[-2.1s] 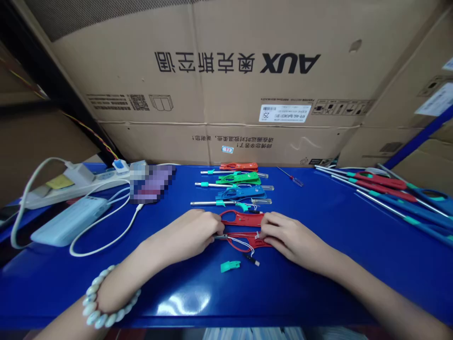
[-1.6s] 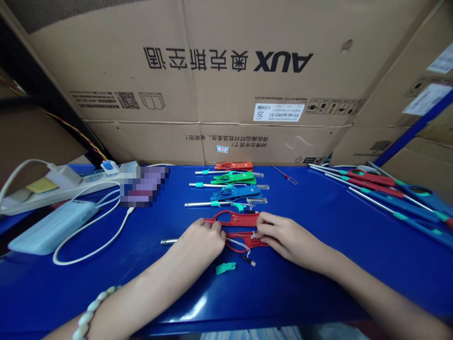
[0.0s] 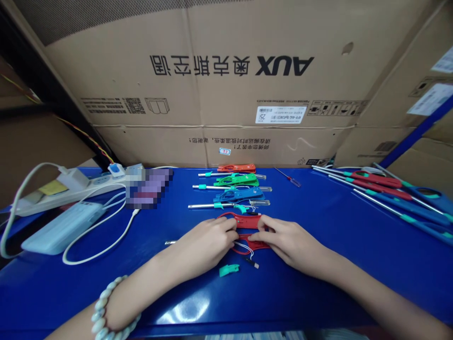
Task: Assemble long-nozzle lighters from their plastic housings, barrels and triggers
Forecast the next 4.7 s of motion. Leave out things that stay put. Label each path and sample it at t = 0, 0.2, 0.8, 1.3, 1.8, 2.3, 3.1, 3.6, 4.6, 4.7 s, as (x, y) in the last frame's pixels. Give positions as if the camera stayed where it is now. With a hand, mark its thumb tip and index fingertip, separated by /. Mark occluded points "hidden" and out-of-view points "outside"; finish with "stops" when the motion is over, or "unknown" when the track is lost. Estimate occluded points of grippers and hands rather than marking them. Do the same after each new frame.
teal plastic trigger: (229, 270) (229, 270) (229, 270) (229, 270) (229, 270) (229, 270) (229, 269) (229, 268) (242, 228) (241, 227)
left hand: (233, 240)/(236, 243) (234, 242)/(237, 243) (237, 241)/(239, 243) (234, 240)/(240, 240) (228, 284)/(233, 266) (197, 249)/(203, 259) (236, 262)/(239, 246) (227, 277)/(239, 258) (239, 228)/(246, 228) (238, 227)/(246, 224)
right hand: (267, 237)/(249, 240) (266, 235)/(249, 239) (265, 235)/(248, 239) (266, 238)/(250, 235) (255, 271)/(257, 263) (259, 264)/(262, 257) (262, 263)/(261, 260) (260, 253)/(261, 257) (259, 236)/(254, 240) (260, 237)/(254, 240)

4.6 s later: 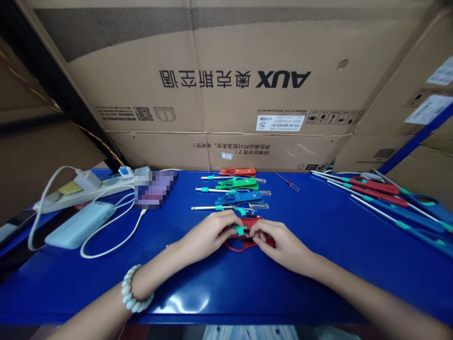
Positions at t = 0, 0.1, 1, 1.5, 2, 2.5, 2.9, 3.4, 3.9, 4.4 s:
teal plastic trigger: (241, 230) (240, 230) (235, 238) (237, 238) (240, 239) stops
left hand: (237, 231)/(244, 231) (236, 230)/(244, 228) (232, 235)/(236, 239) (234, 234)/(239, 238) (237, 234)/(243, 238) (236, 234)/(243, 237) (233, 233)/(246, 234) (233, 233)/(242, 237) stops

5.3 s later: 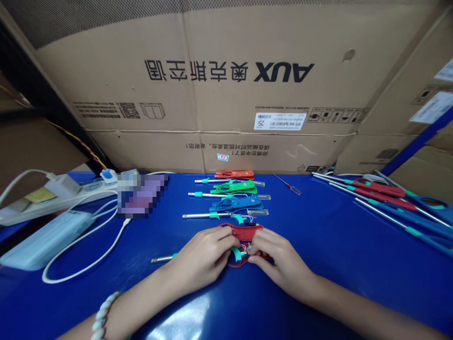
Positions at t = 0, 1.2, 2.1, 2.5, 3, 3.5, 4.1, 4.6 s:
left hand: (229, 249)/(242, 252) (231, 246)/(237, 253) (230, 249)/(232, 254) (237, 254)/(233, 260) (228, 245)/(240, 243) (220, 264)/(224, 254) (217, 253)/(222, 251) (217, 248)/(222, 243)
right hand: (249, 256)/(255, 262) (254, 255)/(252, 261) (253, 252)/(254, 264) (255, 264)/(250, 267) (254, 256)/(250, 264) (255, 258)/(247, 262) (262, 229)/(256, 223) (263, 226)/(261, 225)

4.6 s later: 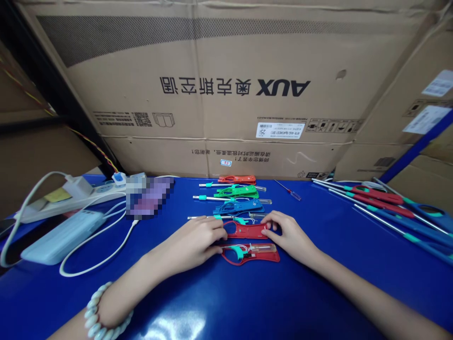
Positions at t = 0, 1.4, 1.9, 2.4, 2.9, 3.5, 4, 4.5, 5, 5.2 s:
red housing cover: (246, 230) (245, 225) (246, 230) (248, 240) (249, 246) (249, 251) stops
left hand: (221, 248)/(225, 244) (225, 224)/(227, 229) (227, 234)/(227, 241) (223, 239)/(236, 234) (220, 246)/(229, 245) (221, 248)/(231, 248) stops
right hand: (264, 229)/(262, 228) (263, 222)/(264, 224) (264, 234)/(255, 223) (266, 244)/(256, 232) (267, 252)/(258, 242) (270, 258)/(258, 248) stops

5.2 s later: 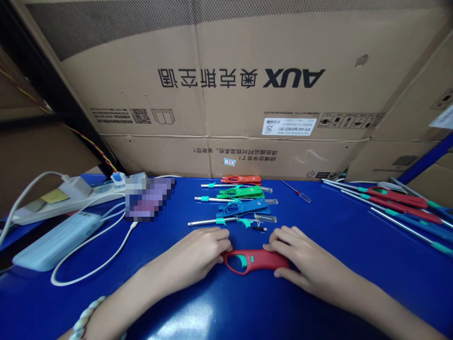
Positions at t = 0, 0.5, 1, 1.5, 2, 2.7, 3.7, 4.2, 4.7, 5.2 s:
red housing cover: (253, 259) (256, 247) (252, 241) (252, 246) (249, 220) (248, 216) (248, 218) (258, 240) (255, 240) (254, 257)
left hand: (223, 254)/(231, 258) (226, 241)/(236, 242) (226, 237)/(236, 240) (226, 242)/(235, 246) (218, 218)/(226, 221) (216, 216)/(225, 217) (217, 217)/(226, 217) (228, 229)/(239, 228) (230, 234)/(239, 233) (226, 249)/(228, 253)
right hand: (277, 268)/(265, 256) (277, 254)/(267, 241) (276, 240)/(266, 240) (275, 245)/(265, 245) (282, 233)/(277, 236) (277, 251)/(276, 256) (282, 240)/(279, 248) (277, 238)/(273, 249) (279, 243)/(267, 250) (272, 268)/(258, 251)

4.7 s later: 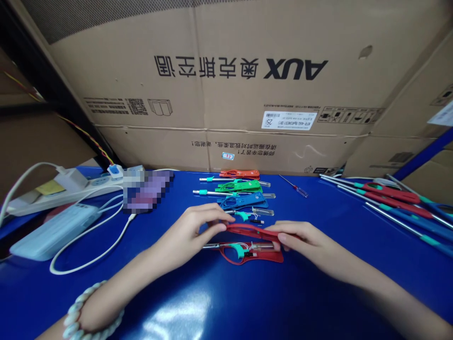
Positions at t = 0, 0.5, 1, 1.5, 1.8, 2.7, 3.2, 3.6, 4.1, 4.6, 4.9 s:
red housing cover: (251, 231) (250, 248) (250, 250) (250, 249) (249, 249) (250, 247) (250, 248) (250, 249) (248, 249) (250, 244) (246, 237)
left hand: (227, 225)/(236, 225) (223, 241)/(225, 244) (219, 244)/(222, 247) (219, 244)/(220, 248) (218, 244)/(219, 248) (219, 243)/(220, 245) (218, 244)/(220, 245) (219, 244)/(218, 247) (217, 244)/(216, 247) (220, 235)/(223, 239) (221, 232)/(225, 240)
right hand: (275, 234)/(264, 241) (267, 258)/(254, 243) (266, 259)/(255, 245) (265, 258)/(254, 245) (264, 258)/(253, 243) (262, 255)/(253, 241) (263, 255)/(253, 244) (262, 257)/(253, 244) (261, 259)/(251, 242) (263, 248)/(253, 242) (265, 235)/(259, 246)

